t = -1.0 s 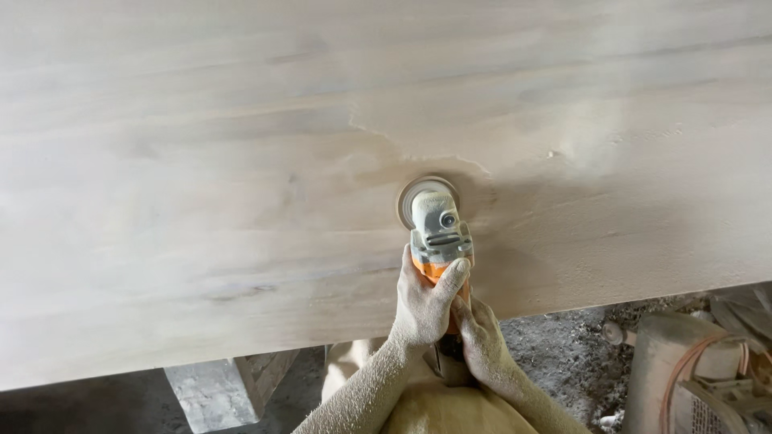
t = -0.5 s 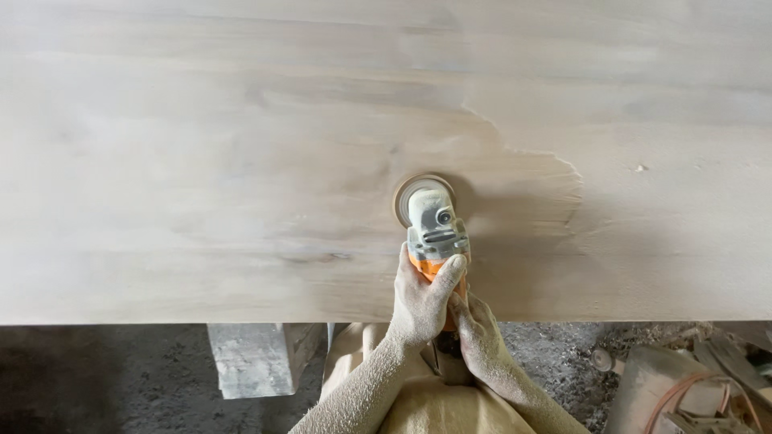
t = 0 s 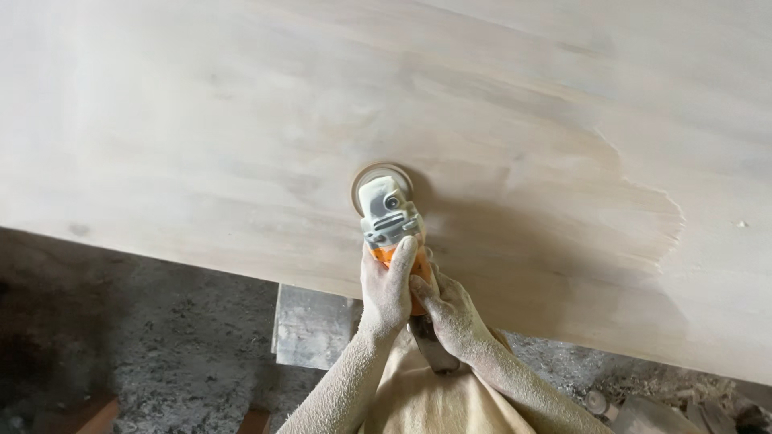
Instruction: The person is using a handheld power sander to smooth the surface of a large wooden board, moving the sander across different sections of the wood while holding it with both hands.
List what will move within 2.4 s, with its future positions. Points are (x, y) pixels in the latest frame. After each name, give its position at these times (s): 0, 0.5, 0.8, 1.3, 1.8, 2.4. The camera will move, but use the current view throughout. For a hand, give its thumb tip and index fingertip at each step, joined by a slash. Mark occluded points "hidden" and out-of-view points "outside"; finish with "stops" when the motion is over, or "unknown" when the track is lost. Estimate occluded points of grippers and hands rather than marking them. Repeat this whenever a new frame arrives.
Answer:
orange and grey power sander: (391, 224) (422, 239) (462, 249) (555, 281) (554, 288) (552, 287)
left hand: (411, 241)/(403, 227) (443, 258)/(427, 243) (486, 269)/(467, 250) (590, 309)/(559, 281) (596, 317)/(562, 287) (590, 315)/(554, 290)
right hand: (417, 278)/(409, 273) (441, 292)/(432, 287) (478, 300)/(461, 307) (550, 336)/(521, 333) (554, 343)/(523, 343) (550, 343)/(521, 350)

